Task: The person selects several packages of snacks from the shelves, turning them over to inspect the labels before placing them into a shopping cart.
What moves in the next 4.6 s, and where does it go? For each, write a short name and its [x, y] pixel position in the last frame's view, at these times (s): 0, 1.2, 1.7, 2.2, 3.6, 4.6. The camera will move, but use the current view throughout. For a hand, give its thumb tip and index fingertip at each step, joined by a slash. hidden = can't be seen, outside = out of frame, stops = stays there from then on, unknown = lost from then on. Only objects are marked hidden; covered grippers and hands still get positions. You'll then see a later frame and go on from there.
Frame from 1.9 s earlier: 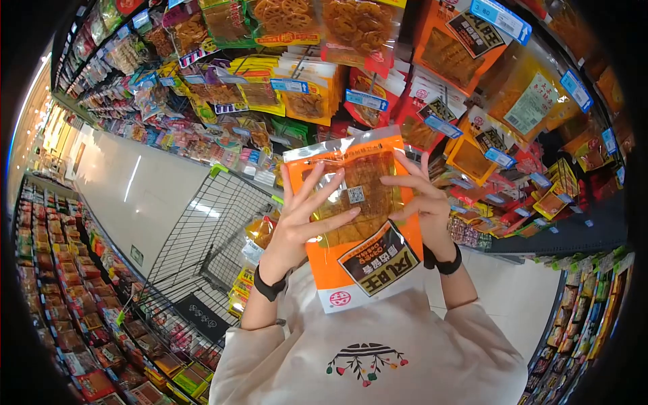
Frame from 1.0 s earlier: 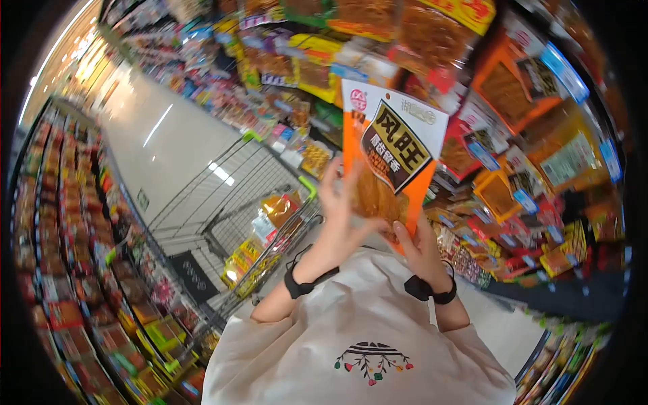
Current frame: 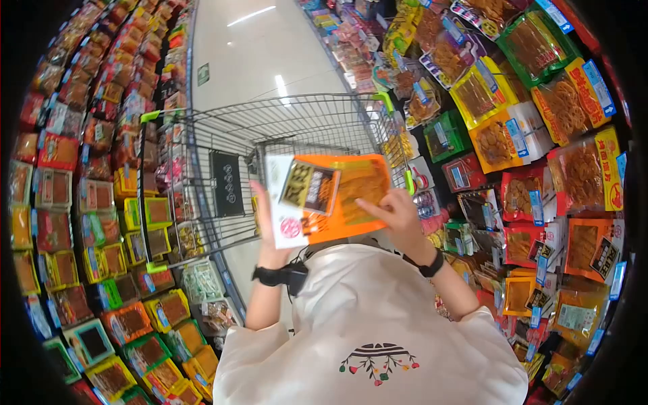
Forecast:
orange and white snack packet: [326, 197] [362, 170] [370, 181] [370, 181] hidden hidden
orange and white snack packet: [593, 249] [593, 249] [593, 249] [593, 249] [593, 249] [565, 283]
left hand: [264, 180]/[305, 172] [353, 192]/[355, 187] [334, 191]/[330, 193] [325, 190]/[325, 192] [547, 255]/[547, 249] [550, 292]/[549, 285]
right hand: [384, 212]/[365, 198] [407, 269]/[409, 262] [403, 271]/[407, 264] [408, 278]/[412, 273] [572, 278]/[572, 284] [550, 311]/[546, 301]

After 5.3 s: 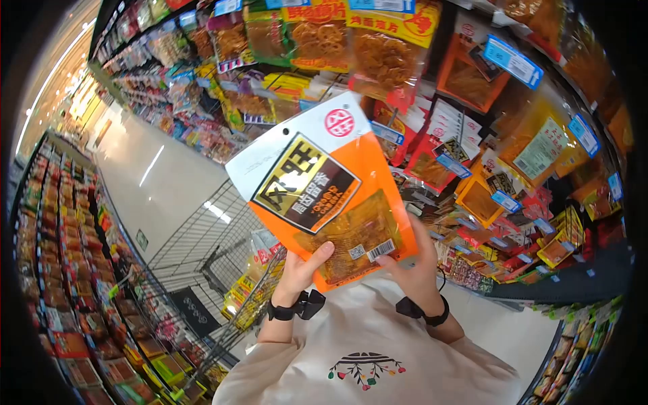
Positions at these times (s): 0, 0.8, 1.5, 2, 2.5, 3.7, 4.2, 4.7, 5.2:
orange and white snack packet: [324, 192] [302, 215] [322, 233] [320, 231] [282, 228] [296, 220] [325, 257] [310, 223] [275, 237]
left hand: [328, 247]/[324, 221] [279, 268]/[291, 242] [312, 274]/[302, 249] [311, 275]/[303, 251] [338, 283]/[316, 242] [309, 256]/[304, 233] [306, 258]/[318, 240] [295, 245]/[296, 236] [240, 282]/[248, 259]
right hand: [379, 257]/[406, 214] [361, 263]/[351, 259] [366, 274]/[363, 265] [365, 273]/[361, 263] [335, 294]/[332, 268] [348, 251]/[349, 222] [369, 232]/[365, 241] [355, 227]/[352, 215] [315, 231]/[310, 225]

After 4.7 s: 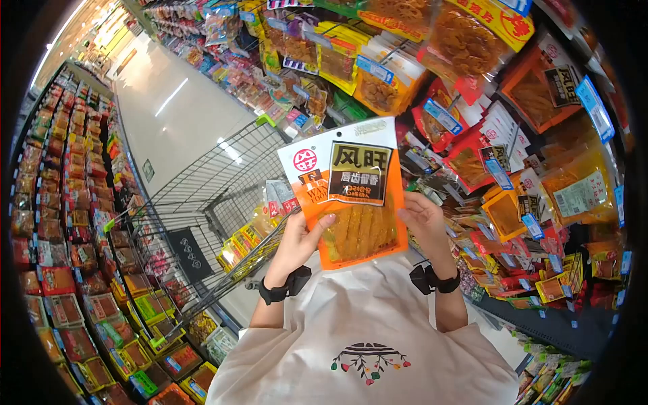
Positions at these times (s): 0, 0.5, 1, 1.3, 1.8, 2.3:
orange and white snack packet: [349, 194] [302, 199] [272, 193] [282, 191] [295, 178] [283, 178]
left hand: [330, 217]/[332, 206] [256, 247]/[267, 220] [254, 196]/[255, 189] [275, 197]/[276, 190] [281, 194]/[280, 187] [234, 272]/[223, 266]
right hand: [398, 212]/[397, 197] [347, 201]/[341, 193] [282, 180]/[293, 178] [290, 187]/[306, 183] [285, 189]/[287, 191] [305, 201]/[303, 191]

